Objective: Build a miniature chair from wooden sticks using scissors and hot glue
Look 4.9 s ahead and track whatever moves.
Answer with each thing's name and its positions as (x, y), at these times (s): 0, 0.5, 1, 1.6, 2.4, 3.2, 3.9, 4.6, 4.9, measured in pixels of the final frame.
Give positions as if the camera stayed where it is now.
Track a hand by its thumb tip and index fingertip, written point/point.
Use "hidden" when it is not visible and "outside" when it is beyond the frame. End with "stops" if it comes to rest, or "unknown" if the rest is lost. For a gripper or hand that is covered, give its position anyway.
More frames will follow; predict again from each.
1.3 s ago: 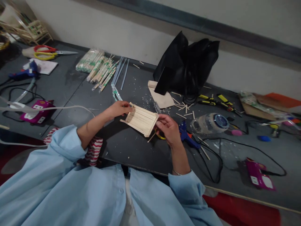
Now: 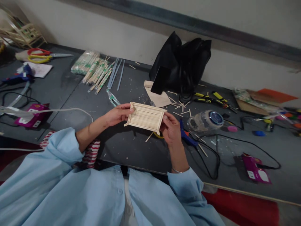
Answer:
wooden stick chair frame: (146, 117) (145, 114) (142, 120) (142, 122) (138, 114) (136, 117) (133, 123) stops
red and yellow scissors: (159, 135) (159, 135) (159, 135) (159, 135) (159, 124) (161, 123) (157, 128) (155, 130) (155, 130)
left hand: (135, 110)/(138, 108) (134, 109)/(136, 106) (134, 109)/(135, 107) (136, 113)/(139, 113) (133, 110)/(135, 108) (131, 111)/(133, 109) (130, 118)/(133, 115) (130, 122)/(133, 118) (130, 123)/(133, 118)
right hand: (163, 115)/(161, 112) (169, 116)/(169, 120) (166, 114)/(163, 118) (163, 107)/(153, 111) (159, 125)/(163, 118) (161, 128)/(163, 117) (159, 131)/(153, 122) (157, 133)/(151, 127) (158, 133)/(151, 127)

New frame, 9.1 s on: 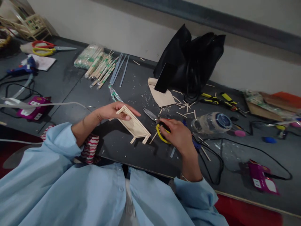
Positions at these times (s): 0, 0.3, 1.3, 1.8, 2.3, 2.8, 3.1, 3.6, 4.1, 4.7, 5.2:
wooden stick chair frame: (133, 124) (136, 129) (138, 132) (134, 121) (134, 128) (134, 128) (136, 128) stops
left hand: (131, 120)/(138, 115) (133, 126)/(140, 120) (135, 129)/(144, 120) (134, 113)/(136, 103) (129, 114)/(132, 111) (126, 116)/(128, 116) (129, 115)/(129, 116) (129, 115)/(128, 118) (129, 111)/(129, 107) (101, 88)/(101, 87) (111, 89)/(111, 88)
right hand: (161, 126)/(159, 119) (151, 120)/(147, 118) (150, 123)/(148, 124) (158, 114)/(158, 121) (156, 119)/(152, 116) (150, 123)/(148, 121) (151, 123)/(149, 124) (152, 122)/(150, 124) (152, 123)/(151, 124) (155, 116)/(154, 119) (155, 116)/(154, 119)

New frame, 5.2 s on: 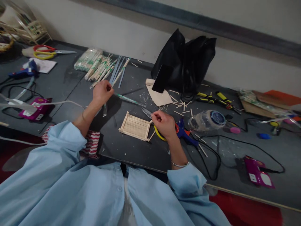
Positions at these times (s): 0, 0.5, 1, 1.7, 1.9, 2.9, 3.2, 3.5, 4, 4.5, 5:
red and yellow scissors: (155, 121) (155, 121) (155, 121) (155, 121) (155, 121) (155, 121) (155, 121) (155, 121) (155, 121) (160, 123) (170, 120)
wooden chopstick: (118, 75) (147, 97) (160, 112) (160, 107) (171, 101) (133, 100) (126, 93) (128, 96) (138, 98) (121, 105) (128, 106)
wooden chopstick: (118, 75) (148, 97) (162, 112) (163, 107) (172, 101) (136, 99) (149, 98) stops
clear and green chopstick wrapper: (117, 77) (146, 97) (152, 112) (147, 107) (132, 93) (126, 99) stops
left hand: (111, 89)/(111, 88) (128, 98)/(129, 100) (140, 113)/(139, 117) (133, 105)/(132, 109) (118, 91)/(119, 94) (135, 96)/(140, 101) (124, 85)/(129, 93) (126, 88)/(130, 95) (137, 104)/(134, 112) (137, 109)/(137, 109) (138, 107)/(142, 105)
right hand: (153, 114)/(153, 117) (157, 110)/(159, 103) (160, 110)/(157, 110) (182, 104)/(176, 106) (196, 103)/(188, 106) (150, 113)/(148, 111) (159, 109)/(156, 109) (161, 110)/(163, 106) (157, 112)/(153, 111) (162, 123)/(163, 112) (165, 125)/(167, 115)

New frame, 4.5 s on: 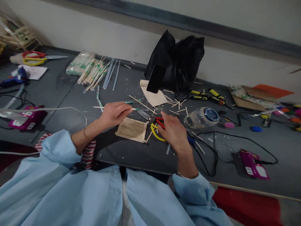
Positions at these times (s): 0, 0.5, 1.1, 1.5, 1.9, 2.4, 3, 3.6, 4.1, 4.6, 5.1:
red and yellow scissors: (155, 124) (164, 121) (157, 117) (150, 122) (150, 122) (150, 121) (150, 122) (150, 123) (155, 121) (150, 122) (150, 123)
wooden chopstick: (115, 108) (122, 109) (132, 110) (130, 114) (129, 115) stops
left hand: (132, 111)/(132, 111) (132, 109)/(137, 107) (145, 109)/(148, 110) (140, 115)/(142, 114) (141, 118)/(142, 118) (139, 118)/(143, 117) (139, 117)/(142, 117) (139, 117)/(140, 119) (140, 114)/(141, 115) (138, 118)/(140, 118) (137, 117)/(140, 118)
right hand: (158, 124)/(159, 113) (161, 125)/(162, 115) (149, 121)/(152, 110) (143, 126)/(145, 113) (144, 126)/(145, 111) (145, 124)/(145, 109) (150, 123)/(144, 110) (151, 126)/(145, 113) (152, 121)/(150, 110) (147, 124)/(145, 112) (148, 125)/(144, 113)

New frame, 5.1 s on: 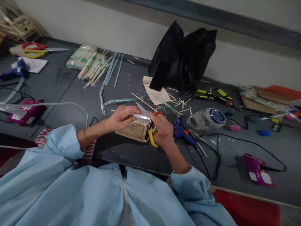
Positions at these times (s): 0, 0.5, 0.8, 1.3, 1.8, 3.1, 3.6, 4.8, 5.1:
wooden stick chair frame: (132, 131) (132, 131) (132, 131) (132, 131) (132, 131) (132, 131) (132, 131) (134, 127) (136, 118)
red and yellow scissors: (151, 122) (151, 122) (151, 122) (151, 122) (153, 121) (163, 112) (160, 118) stops
wooden chopstick: (130, 115) (130, 114) (130, 114) (130, 114) (130, 112) (130, 109) (133, 106) (155, 122) (141, 110)
left hand: (137, 116)/(141, 117) (138, 117)/(141, 118) (138, 116)/(142, 118) (139, 117)/(139, 119) (139, 115)/(142, 114) (139, 111)/(139, 109) (126, 94)/(122, 92) (123, 124)/(121, 123) (126, 110)/(125, 108)
right hand: (149, 124)/(146, 111) (148, 124)/(145, 111) (150, 125)/(145, 112) (152, 123)/(146, 112) (151, 122)/(148, 110) (162, 115)/(163, 103) (160, 120)/(160, 111) (164, 127)/(159, 124) (158, 115)/(153, 112)

